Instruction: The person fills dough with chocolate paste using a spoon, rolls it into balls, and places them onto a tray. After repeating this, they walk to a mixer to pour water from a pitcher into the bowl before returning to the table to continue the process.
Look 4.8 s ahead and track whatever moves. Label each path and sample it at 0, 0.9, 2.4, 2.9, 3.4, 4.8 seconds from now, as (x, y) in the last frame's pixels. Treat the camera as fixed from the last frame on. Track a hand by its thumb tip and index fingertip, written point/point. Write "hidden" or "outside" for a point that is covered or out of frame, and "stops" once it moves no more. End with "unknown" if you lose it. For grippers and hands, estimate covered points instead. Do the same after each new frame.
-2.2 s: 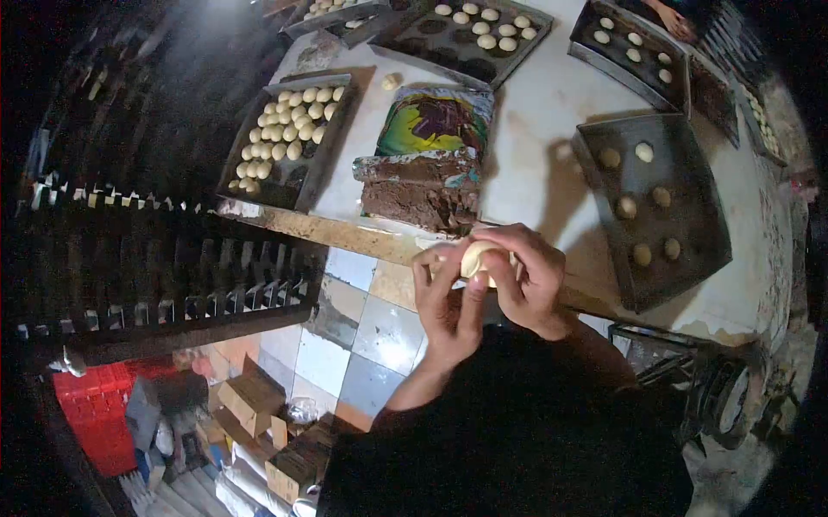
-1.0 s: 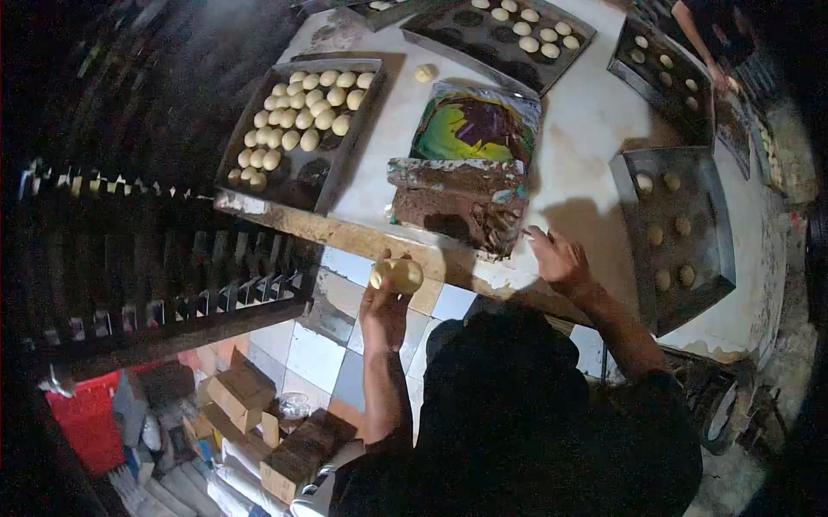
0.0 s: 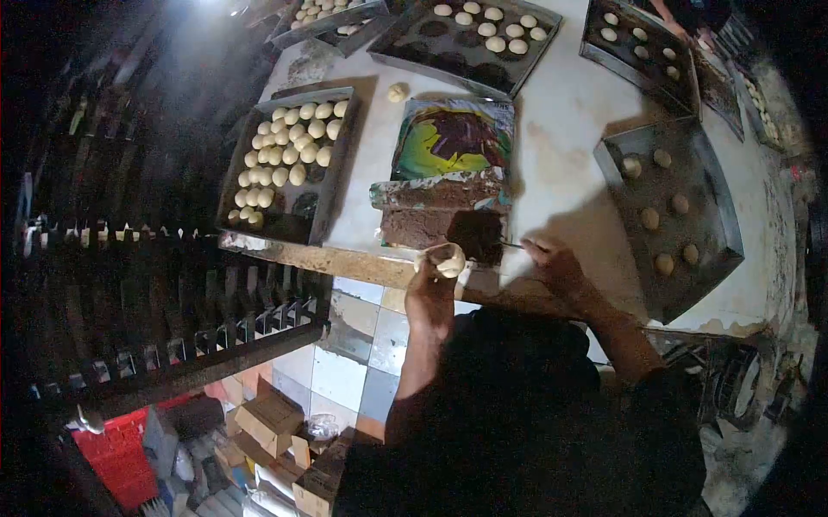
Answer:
pale dough ball: (446, 261) (370, 438) (647, 240) (706, 198) stops
left hand: (423, 261)/(439, 246) (355, 484)/(344, 461) (689, 243)/(683, 239) (672, 248)/(662, 215) (369, 205)/(358, 199) (491, 342)/(497, 326)
right hand: (529, 259)/(520, 240) (348, 474)/(346, 456) (732, 257)/(728, 242) (712, 198)/(711, 193) (701, 193)/(709, 183) (492, 312)/(486, 299)

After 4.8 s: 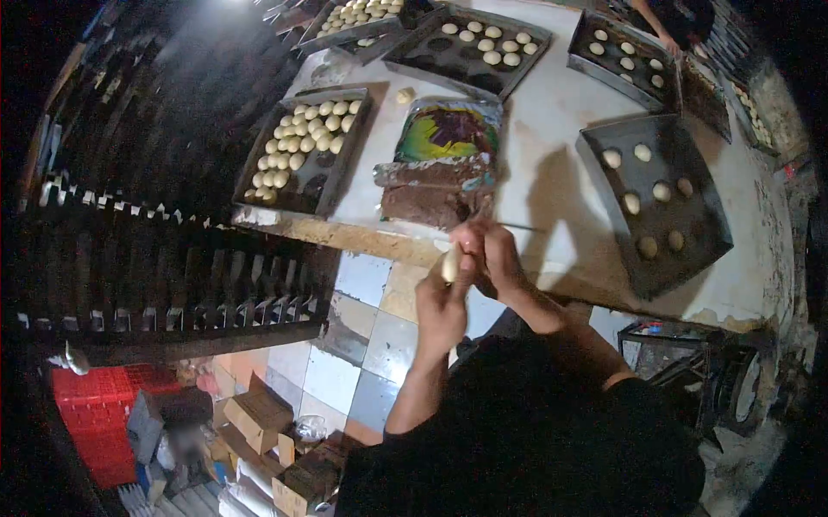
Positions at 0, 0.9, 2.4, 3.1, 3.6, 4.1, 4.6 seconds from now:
pale dough ball: (452, 265) (369, 255) (302, 371) (481, 323) (645, 192) (673, 151) (670, 148)
metal spoon: (508, 225) (496, 209) (511, 228) stops
left hand: (462, 262)/(469, 256) (364, 265)/(371, 245) (318, 379)/(311, 337) (464, 360)/(482, 337) (669, 194)/(654, 195) (642, 188)/(635, 177) (465, 184)/(458, 179)
right hand: (464, 241)/(461, 236) (517, 228)/(503, 210) (326, 369)/(324, 343) (492, 351)/(493, 318) (678, 210)/(672, 203) (674, 149)/(669, 145) (663, 148)/(669, 140)

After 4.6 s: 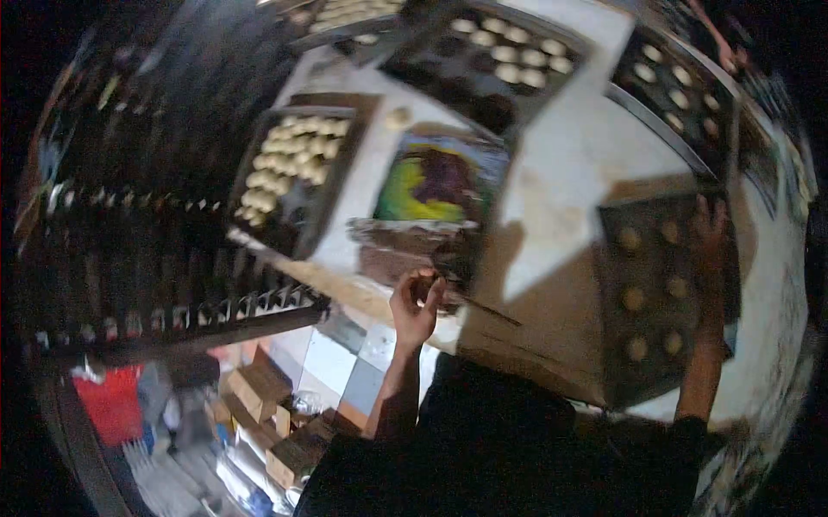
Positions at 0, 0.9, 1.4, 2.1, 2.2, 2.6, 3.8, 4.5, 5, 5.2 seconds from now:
pale dough ball: (699, 246) (699, 222) stops
pale dough ball: hidden (468, 333) (500, 466) (338, 429) (329, 418) (334, 346) (294, 407) (316, 468) (481, 471) (575, 456)
metal spoon: (489, 310) (489, 310) (489, 310) (469, 303) (476, 298) (485, 273) (495, 306) stops
left hand: (429, 278)/(422, 272) (466, 335)/(440, 262) (505, 438)/(508, 396) (337, 415)/(358, 403) (333, 403)/(353, 387) (330, 338)/(343, 314) (337, 398)/(309, 364) (331, 473)/(313, 460) outside/(483, 479) (628, 485)/(637, 447)
right hand: (695, 237)/(706, 225) (492, 326)/(499, 299) (514, 418)/(516, 399) (460, 336)/(458, 318) (479, 327)/(475, 303) (505, 309)/(497, 288) (319, 402)/(323, 387) (317, 483)/(309, 477) (499, 502)/(505, 506) (602, 468)/(609, 465)

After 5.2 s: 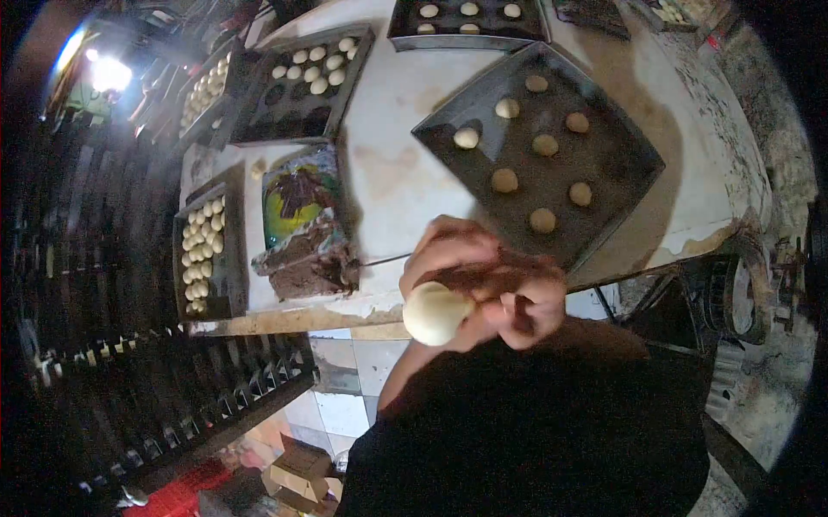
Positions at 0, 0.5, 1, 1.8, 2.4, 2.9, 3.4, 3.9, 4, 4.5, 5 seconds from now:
pale dough ball: (433, 313) (558, 204) (610, 155) (581, 292) hidden hidden hidden hidden hidden hidden hidden
left hand: (510, 306)/(474, 255) (564, 232)/(555, 212) (479, 169)/(472, 156) (383, 418)/(383, 419) (416, 515)/(419, 512) (484, 498)/(484, 492) outside outside outside outside outside
right hand: (477, 310)/(475, 301) (572, 182)/(566, 174) (597, 173)/(610, 141) (389, 264)/(382, 238) (381, 438)/(381, 433) (350, 501)/(349, 497) outside outside outside outside outside

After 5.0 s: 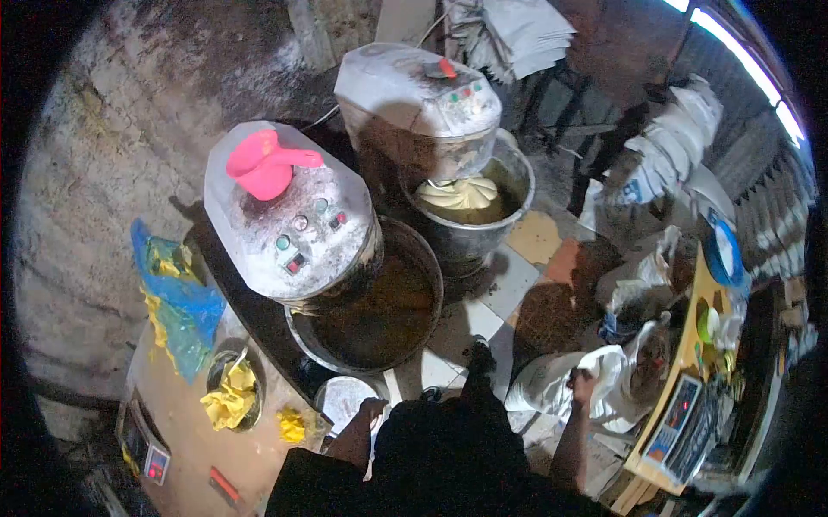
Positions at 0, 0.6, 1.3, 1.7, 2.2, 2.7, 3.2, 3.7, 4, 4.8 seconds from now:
pink plastic pitcher: (261, 165) (261, 165) (315, 129) (450, 176) (484, 192) (483, 193) (481, 198) stops
left hand: (386, 401)/(387, 408) (437, 407)/(441, 407) (450, 377)/(450, 374) (500, 342)/(491, 355) (478, 334)/(469, 344) (493, 334)/(481, 337) (486, 328)/(479, 335) stops
right hand: (574, 367)/(570, 370) (312, 130)/(315, 140) (352, 94)/(370, 110) (485, 148)/(490, 157) (512, 175)/(513, 183) (508, 174)/(512, 184) (507, 177)/(509, 190) stops

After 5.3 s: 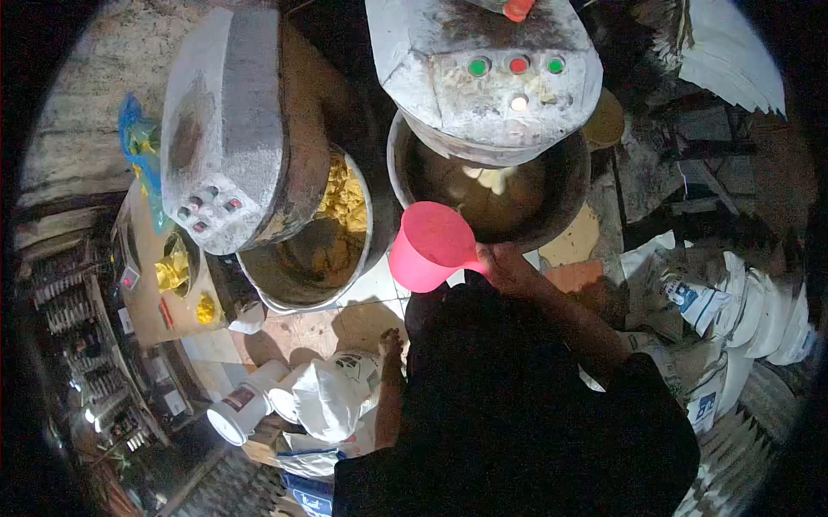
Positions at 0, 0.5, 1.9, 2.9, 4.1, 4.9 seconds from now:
pink plastic pitcher: (431, 246) (428, 248) (417, 238) (152, 170) hidden hidden
left hand: (393, 329)/(391, 326) (393, 329)/(393, 327) (391, 328)/(390, 326) (368, 397)/(374, 396) (168, 509)/(153, 502) (138, 464)/(132, 458)
right hand: (478, 249)/(485, 263) (476, 252)/(479, 262) (465, 246)/(471, 248) (153, 152)/(167, 157) (109, 324)/(107, 317) (129, 330)/(128, 327)

